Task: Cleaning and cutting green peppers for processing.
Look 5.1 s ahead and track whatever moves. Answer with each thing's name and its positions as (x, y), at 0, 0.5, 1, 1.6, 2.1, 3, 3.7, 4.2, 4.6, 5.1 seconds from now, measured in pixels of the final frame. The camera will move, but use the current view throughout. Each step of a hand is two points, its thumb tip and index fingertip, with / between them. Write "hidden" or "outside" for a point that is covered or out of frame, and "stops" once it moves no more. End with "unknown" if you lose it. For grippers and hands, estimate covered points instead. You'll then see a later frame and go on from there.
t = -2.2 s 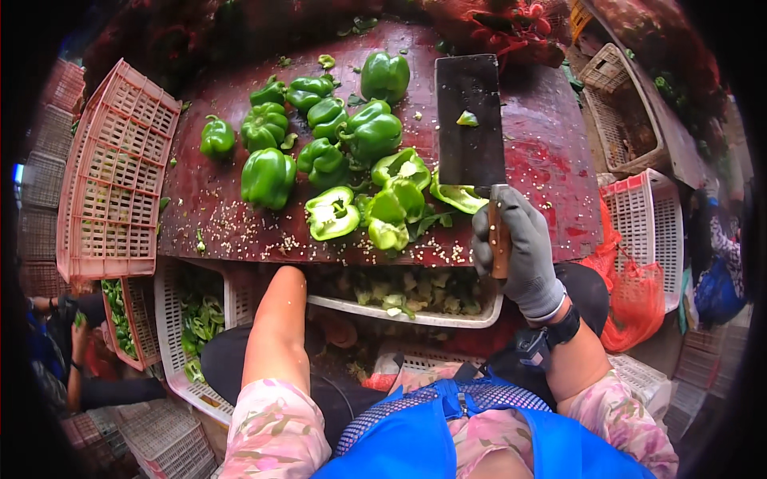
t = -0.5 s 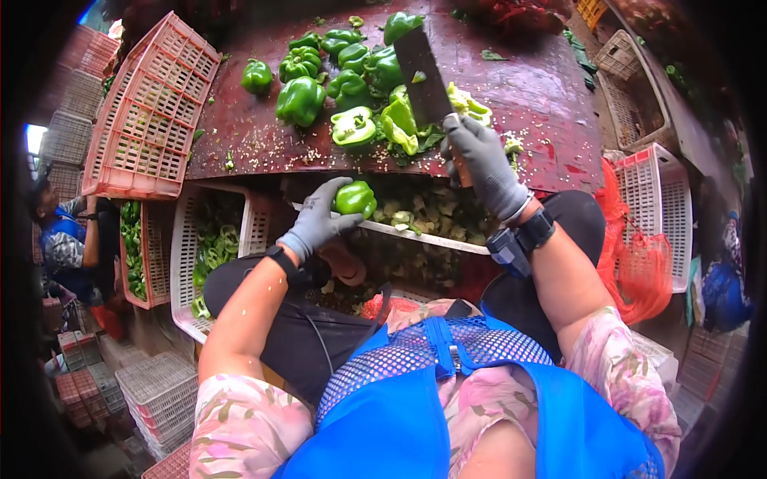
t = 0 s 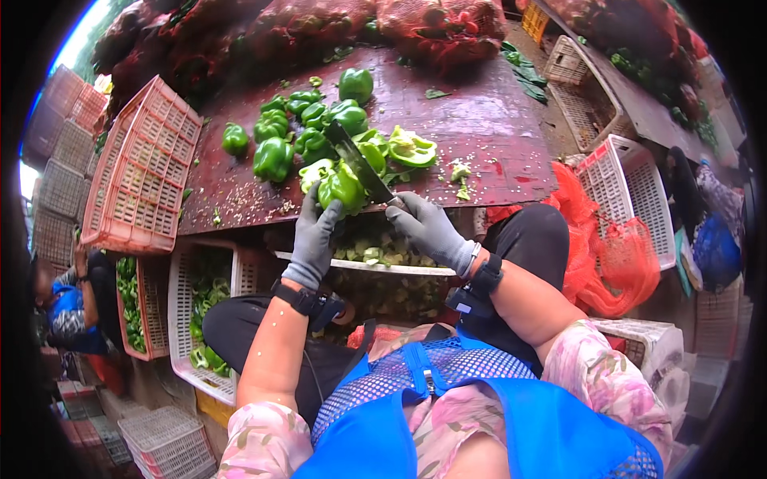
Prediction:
cleaver with wooden handle: (363, 171) (380, 153) (400, 129) (394, 88) (386, 104) (373, 132) (389, 105) (393, 112) (395, 105) (395, 44)
bright green bell pepper: (342, 189) (353, 169) (366, 120) (370, 127) hidden hidden hidden hidden hidden hidden
large green bell pepper: (349, 119) (349, 119) (349, 119) (349, 119) (356, 97) (322, 86) (326, 111) (329, 130) stops
dark green bell pepper: (314, 144) (314, 144) (314, 144) (314, 144) (314, 144) (314, 144) (366, 99) (378, 115) (373, 119) (373, 119)
smooth green bell pepper: (356, 85) (356, 85) (356, 85) (356, 85) (356, 85) (356, 85) (356, 85) (356, 85) (366, 64) (367, 71)
left hand: (336, 201)/(323, 180) (354, 181)/(336, 165) (376, 119)/(364, 121) (326, 140)/(317, 136) (335, 107)/(325, 112) (319, 98)/(324, 103) (374, 111)/(360, 86) (377, 129)/(375, 104) (355, 69)/(355, 52) (357, 70)/(354, 67)
right hand: (389, 212)/(394, 212) (404, 188)/(401, 193) (420, 149)/(413, 156) (411, 115)/(405, 127) (384, 141)/(391, 136) (398, 156)/(399, 156) (403, 128)/(404, 139) (405, 128)/(399, 139) (407, 123)/(400, 136) (407, 87)/(406, 81)

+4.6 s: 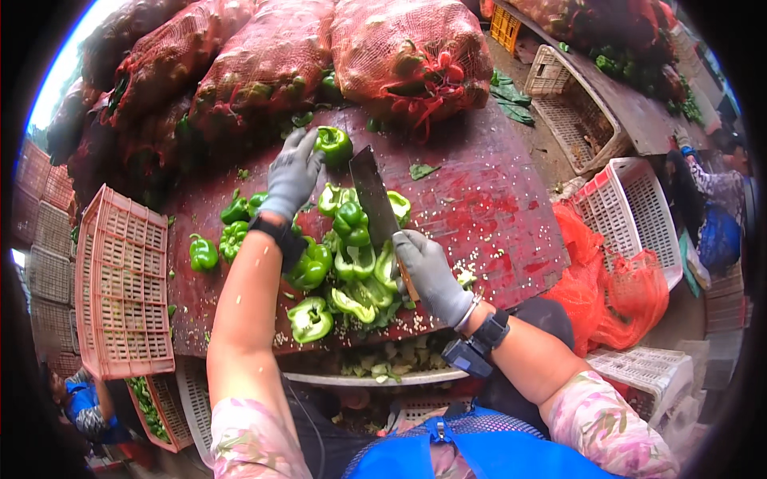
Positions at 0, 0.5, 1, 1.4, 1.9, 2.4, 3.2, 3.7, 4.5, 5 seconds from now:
cleaver with wooden handle: (378, 210) (366, 142) (344, 190) (337, 178) (319, 208) (336, 194) (316, 211) (347, 186) (323, 181) (321, 213)
smooth green bell pepper: (332, 146) (335, 158) (357, 140) stops
green bell pepper: (284, 228) (284, 228) (284, 228) (281, 231) (285, 196) hidden hidden hidden hidden hidden
green bell pepper: (268, 203) (268, 203) (268, 203) (268, 203) (267, 202) (267, 201) (293, 193) (329, 197) (414, 213) (471, 226)
small dark green pepper: (235, 210) (235, 210) (235, 210) (235, 210) (235, 210) (235, 210) (235, 210) (235, 210) (274, 186) (285, 190)
left hand: (320, 154)/(317, 131) (322, 159)/(318, 154) (282, 189)/(278, 176) (291, 238)/(276, 219) (286, 211)/(282, 198) (274, 202)/(263, 181) (304, 209)/(283, 189) (318, 207)/(314, 182) (269, 201)/(267, 186) (289, 214)/(281, 191)
right hand: (397, 236)/(390, 247) (392, 213)/(389, 193) (366, 212)/(360, 225) (364, 214)/(361, 226) (349, 244)/(346, 224) (362, 223)/(357, 233) (347, 245)/(349, 231) (375, 216)/(367, 223) (351, 223)/(355, 202) (350, 233)/(347, 234)

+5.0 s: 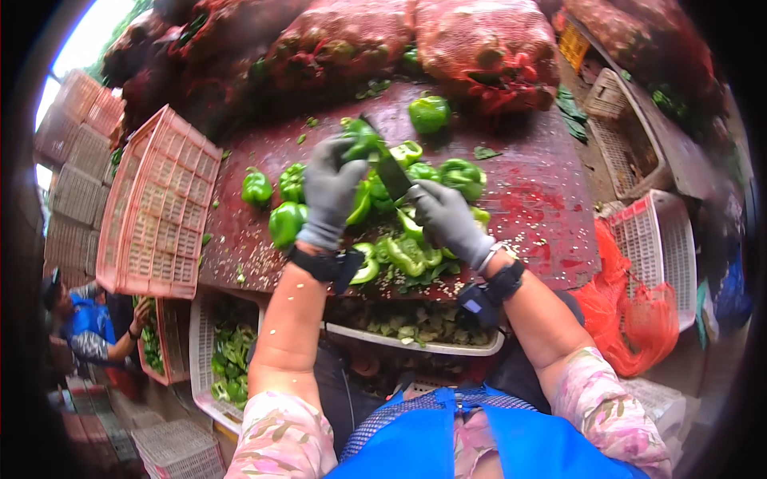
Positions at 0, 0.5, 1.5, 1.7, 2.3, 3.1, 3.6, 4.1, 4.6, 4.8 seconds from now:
cleaver with wooden handle: (388, 168) (389, 152) (403, 154) (401, 145) (362, 188) (375, 175) (355, 148) (368, 207) (557, 190) (551, 212)
ribbed green bell pepper: (294, 182) (303, 183) (371, 171) hidden hidden hidden hidden hidden hidden hidden
large green bell pepper: (288, 224) (288, 224) (288, 224) (298, 220) (338, 176) (307, 206) hidden hidden hidden hidden
small green pepper with stem: (256, 188) (256, 188) (256, 188) (256, 188) (256, 188) (257, 197) (313, 174) (309, 216) (364, 275) (408, 333)
left hand: (360, 161)/(356, 140) (304, 182)/(297, 165) (343, 178)/(321, 148) (308, 227)/(292, 192) (352, 192)/(315, 156) (267, 193)/(245, 188) (335, 196)/(306, 161) (284, 218)/(295, 203) (352, 278)/(357, 243) (388, 307)/(404, 258)
right hand: (413, 190)/(408, 193) (417, 185)/(408, 184) (424, 182)/(416, 190) (425, 177)/(414, 181) (388, 226)/(389, 207) (405, 206)/(396, 205) (391, 213)/(381, 193) (391, 227)/(383, 240) (553, 219)/(563, 200) (539, 236)/(548, 213)

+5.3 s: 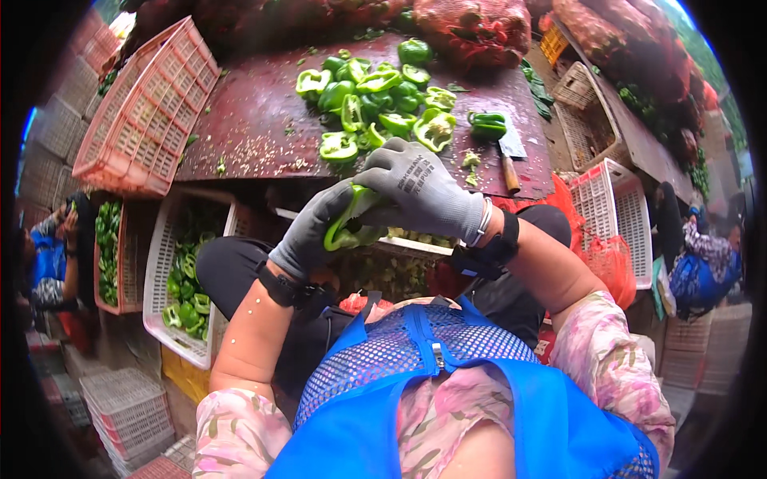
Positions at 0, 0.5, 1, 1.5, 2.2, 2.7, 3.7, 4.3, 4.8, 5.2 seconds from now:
green bell pepper: (487, 125) (487, 125) (487, 125) (487, 125) (487, 128) (352, 171) (363, 181) (335, 166) (347, 160) (183, 207)
small green pepper with stem: (351, 216) (307, 205) (230, 200) hidden hidden hidden hidden hidden hidden hidden
left hand: (341, 189)/(373, 187) (279, 182)/(314, 169) (239, 206)/(225, 178) (323, 206)/(310, 204) (242, 176)/(256, 166) (357, 179)/(346, 151) (297, 179)/(305, 171) (324, 184)/(315, 164) (278, 179)/(293, 177) (314, 184)/(318, 179)
right hand: (374, 217)/(361, 185) (326, 140)/(318, 144) (308, 142)/(309, 144) (315, 177)/(319, 187) (493, 144)/(493, 118) (352, 207)/(358, 143) (362, 156)/(351, 165) (322, 150)/(329, 144) (340, 150)/(349, 129) (344, 167)/(349, 147)

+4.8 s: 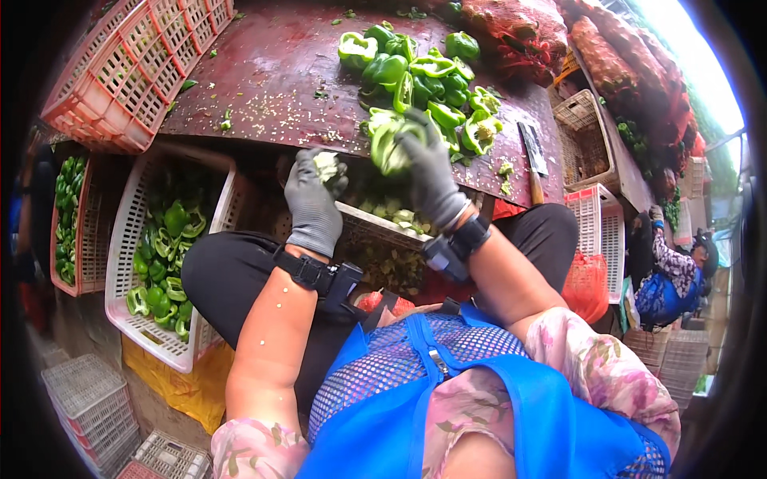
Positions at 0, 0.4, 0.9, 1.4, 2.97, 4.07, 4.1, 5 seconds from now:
green bell pepper: (393, 144) (168, 172) hidden hidden hidden hidden hidden hidden
green pepper half: (375, 126) (373, 126) (370, 155) (377, 170) hidden hidden hidden hidden
light green pepper half: hidden (434, 117) (434, 117) (434, 117) (439, 121) (372, 135) (373, 131) (310, 79)
left hand: (303, 150)/(319, 151) (344, 163)/(345, 158) (364, 169)/(371, 137) (372, 170)/(367, 151) (347, 157)/(354, 154) (360, 149)/(349, 122) (363, 154)/(350, 122) (338, 178)/(342, 171)
right hand: (397, 131)/(404, 110) (374, 149)/(383, 128) (390, 155)/(375, 143) (372, 140)/(366, 145) (418, 147)/(427, 119) (395, 159)/(384, 140) (394, 156)/(382, 133) (329, 146)/(318, 109)

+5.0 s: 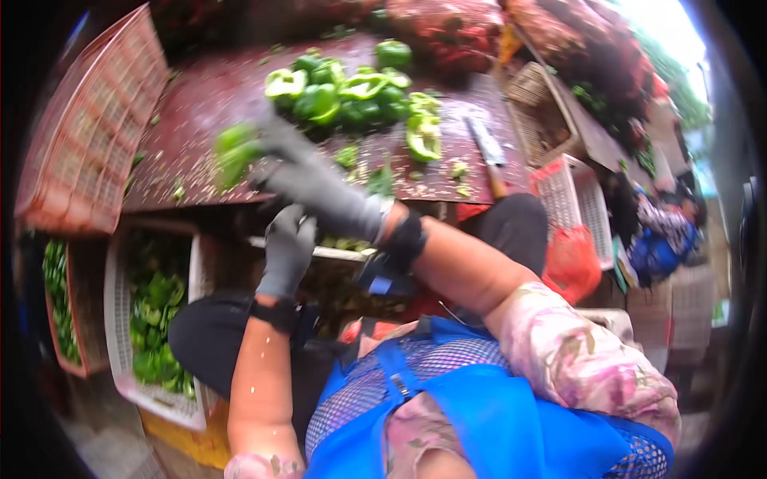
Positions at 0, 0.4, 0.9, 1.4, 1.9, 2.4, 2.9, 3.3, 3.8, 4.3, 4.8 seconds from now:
green pepper half with seeds: (423, 135) (435, 134) (359, 185) (342, 210) (354, 256) (140, 246) hidden hidden hidden hidden hidden
split dark green pepper: (360, 113) (360, 113) (360, 113) (360, 113) (360, 113) (360, 113) (360, 113) (360, 113) (366, 111) (365, 112) (331, 163)
left hand: (302, 219)/(304, 211) (349, 213)/(344, 196) (361, 213)/(351, 180) (362, 242)/(357, 219) (311, 212)/(323, 208) (288, 197)/(309, 197) (305, 202)/(320, 214) (231, 216)/(247, 212) (230, 194)/(247, 183) (257, 188)/(271, 181) (325, 192)/(297, 156)
right hand: (280, 198)/(262, 165) (427, 160)/(439, 137) (383, 162)/(359, 162) (336, 221)/(326, 192) (357, 234)/(339, 213) (279, 165)/(281, 118) (317, 237)/(318, 210) (294, 222)/(296, 196) (381, 102)/(378, 94) (360, 131)/(361, 103) (355, 133)/(331, 155)

